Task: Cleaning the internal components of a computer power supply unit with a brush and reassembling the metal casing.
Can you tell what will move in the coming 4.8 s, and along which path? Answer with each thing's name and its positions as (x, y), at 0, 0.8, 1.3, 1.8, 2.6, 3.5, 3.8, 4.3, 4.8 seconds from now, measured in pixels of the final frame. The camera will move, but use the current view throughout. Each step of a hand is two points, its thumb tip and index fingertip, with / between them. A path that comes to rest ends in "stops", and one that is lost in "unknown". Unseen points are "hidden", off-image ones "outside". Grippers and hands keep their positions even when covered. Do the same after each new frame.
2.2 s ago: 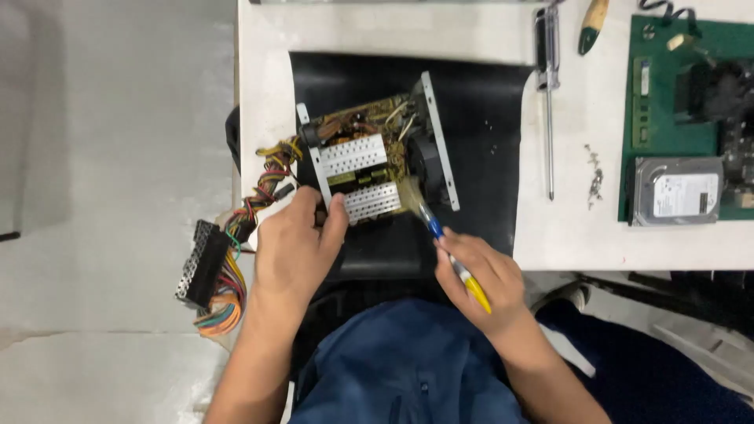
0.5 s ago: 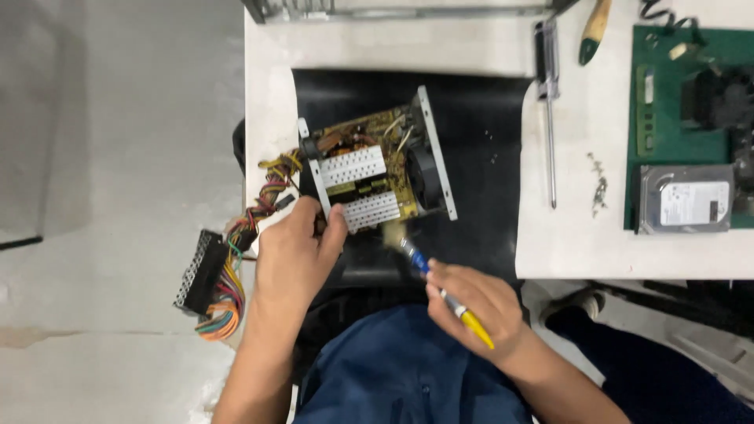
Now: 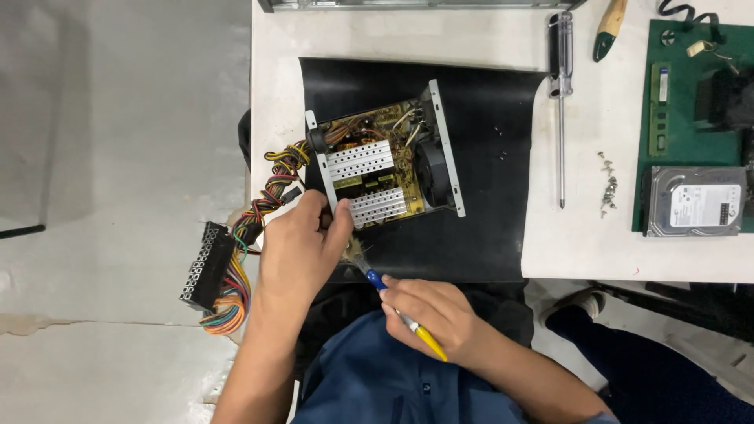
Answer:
blue and yellow paintbrush: (389, 296) (419, 236) (426, 186) (434, 139) (413, 224) (436, 222) (363, 201) (401, 236) (416, 268)
left hand: (344, 204)/(318, 230) (338, 209)/(327, 213) (340, 211)/(329, 229) (337, 208)/(326, 241) (338, 210)/(324, 239) (340, 211)/(329, 243) (341, 237)/(324, 257) (329, 232)/(317, 252) (326, 225)/(317, 248)
right hand: (382, 304)/(383, 297) (419, 239)/(419, 234) (418, 189)/(412, 179) (424, 134)/(426, 130) (401, 238)/(402, 232) (425, 225)/(428, 223) (357, 221)/(354, 204) (414, 248)/(388, 242) (431, 282)/(412, 287)

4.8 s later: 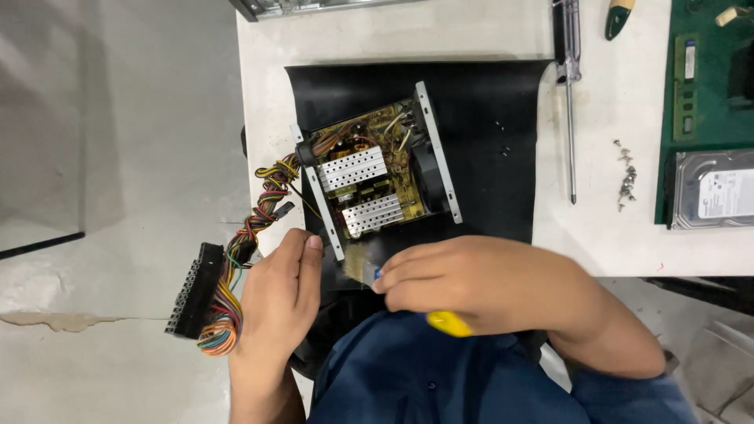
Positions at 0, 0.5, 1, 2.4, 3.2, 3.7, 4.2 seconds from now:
blue and yellow paintbrush: (401, 289) (394, 60) (367, 69) (303, 65) (313, 33) (315, 53) (325, 56)
open power supply unit with cable bundle: (376, 172) (366, 175) (362, 164) (378, 171) stops
left hand: (315, 242)/(308, 265) (331, 228)/(312, 251) (336, 223)/(318, 238) (339, 225)/(319, 240) (337, 220)/(314, 240) (342, 227)/(320, 243) (343, 227)/(321, 240)
right hand: (415, 303)/(397, 308) (383, 59)/(404, 55) (371, 73)/(376, 71) (308, 78)/(308, 79) (314, 44)/(306, 45) (320, 71)/(304, 59) (332, 74)/(320, 69)

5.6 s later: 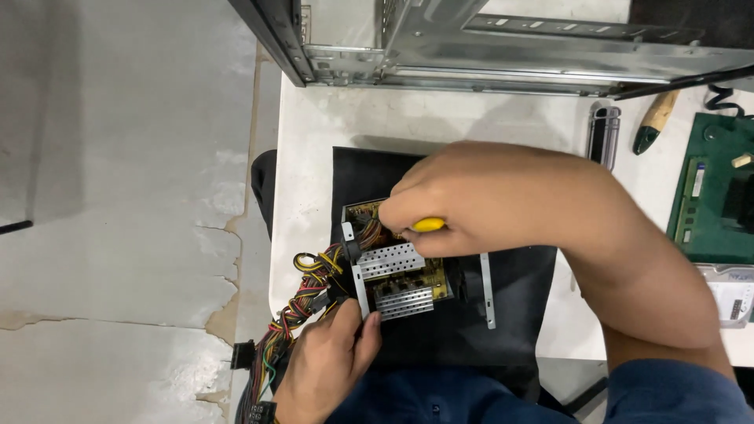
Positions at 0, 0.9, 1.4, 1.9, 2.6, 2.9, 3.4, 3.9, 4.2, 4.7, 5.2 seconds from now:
blue and yellow paintbrush: (411, 226) (432, 172) (420, 168) (436, 177) (441, 181) (439, 181) (400, 178) (499, 248) (535, 368) (459, 367) (460, 393)
open power supply unit with cable bundle: (417, 259) (417, 255) (417, 255) (418, 256) (418, 257) (415, 258) (414, 258) (413, 259) (406, 265) (411, 279) (415, 276)
right hand: (419, 242)/(432, 235) (430, 188)/(419, 188) (417, 183)/(420, 180) (436, 190)/(456, 192) (447, 190)/(446, 199) (442, 195)/(434, 187) (404, 198)/(392, 184) (521, 283)/(496, 256) (536, 412)/(529, 383) (449, 388)/(452, 378) (451, 405)/(459, 404)

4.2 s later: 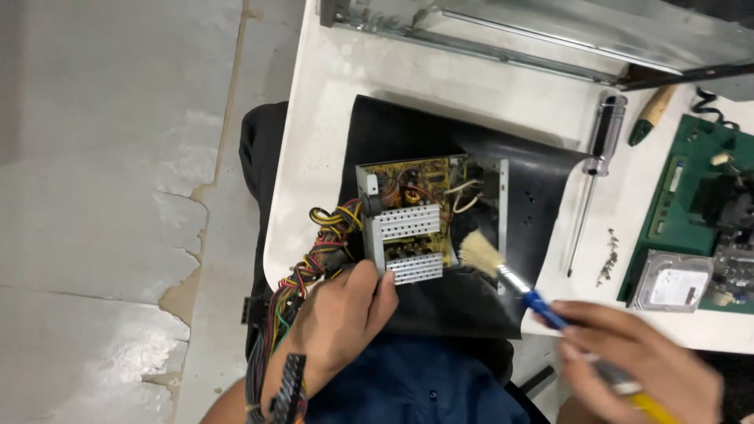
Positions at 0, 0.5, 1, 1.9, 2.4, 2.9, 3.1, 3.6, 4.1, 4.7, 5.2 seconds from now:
blue and yellow paintbrush: (560, 324) (491, 320) (489, 347) (482, 320) (508, 354) (529, 355) (524, 366) (537, 383) (533, 358) (474, 364) (525, 372)
open power supply unit with cable bundle: (431, 223) (441, 234) (443, 232) (440, 227) (443, 226) (429, 224) (433, 227) (438, 230) (441, 229) (444, 236) (440, 236)
left hand: (393, 284)/(368, 299) (395, 285)/(369, 300) (396, 284)/(369, 301) (394, 282)/(365, 297) (396, 279)/(370, 298) (384, 276)/(353, 299) (387, 279)/(358, 299) (388, 276)/(363, 297) (393, 274)/(365, 294) (395, 283)/(367, 303) (391, 280)/(362, 305)
right hand: (559, 365)/(553, 339) (477, 341)/(484, 329) (477, 358)/(488, 357) (465, 335)/(475, 332) (495, 370)/(504, 374) (515, 361)/(534, 374) (512, 378)/(523, 380) (519, 388)/(527, 408) (514, 370)/(525, 379) (473, 376)/(469, 370) (511, 390)/(512, 382)

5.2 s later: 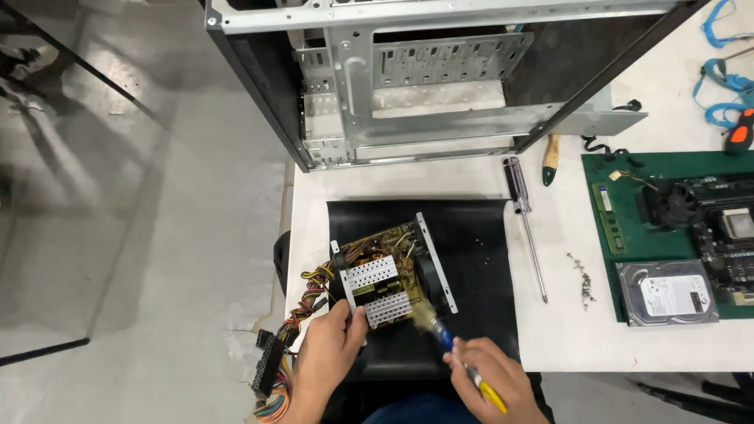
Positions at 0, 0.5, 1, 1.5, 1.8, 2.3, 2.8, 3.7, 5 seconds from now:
blue and yellow paintbrush: (455, 350) (443, 358) (441, 346) (452, 348) (462, 346) (458, 340) (435, 350) (434, 354) (438, 338)
right hand: (448, 367)/(446, 359) (433, 376)/(433, 372) (436, 364)/(438, 353) (445, 358)/(449, 358) (470, 376)/(452, 351) (466, 365)/(453, 355) (443, 373)/(429, 362) (432, 381)/(428, 369) (442, 363)/(435, 353)

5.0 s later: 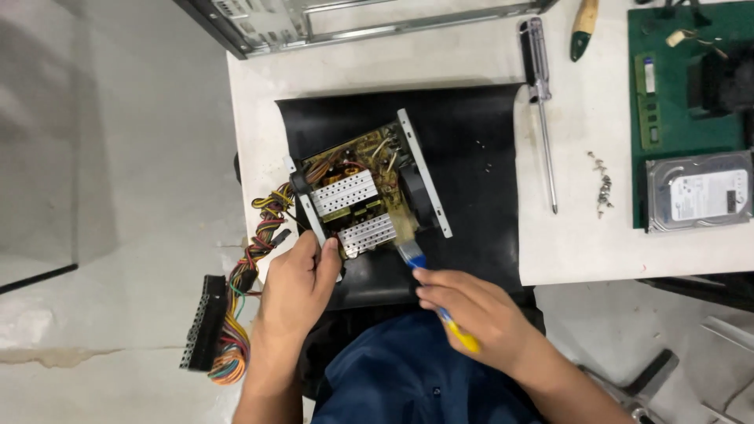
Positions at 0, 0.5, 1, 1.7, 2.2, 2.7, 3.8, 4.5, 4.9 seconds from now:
blue and yellow paintbrush: (426, 277) (391, 302) (416, 296) (400, 282) (398, 201) (398, 189) (397, 198) (382, 168) (391, 205)
left hand: (332, 245)/(312, 267) (331, 245)/(311, 269) (332, 245)/(310, 270) (328, 242)/(328, 270) (323, 250)/(320, 275) (334, 275)/(324, 269) (334, 271)/(319, 260) (326, 270)/(310, 244) (337, 281)/(315, 240)
right hand: (431, 306)/(423, 295) (401, 326)/(389, 320) (409, 313)/(412, 300) (388, 287)/(388, 283) (394, 193)/(410, 174) (415, 161)/(410, 172) (424, 203)/(406, 185) (410, 172)/(386, 160) (419, 199)/(384, 197)

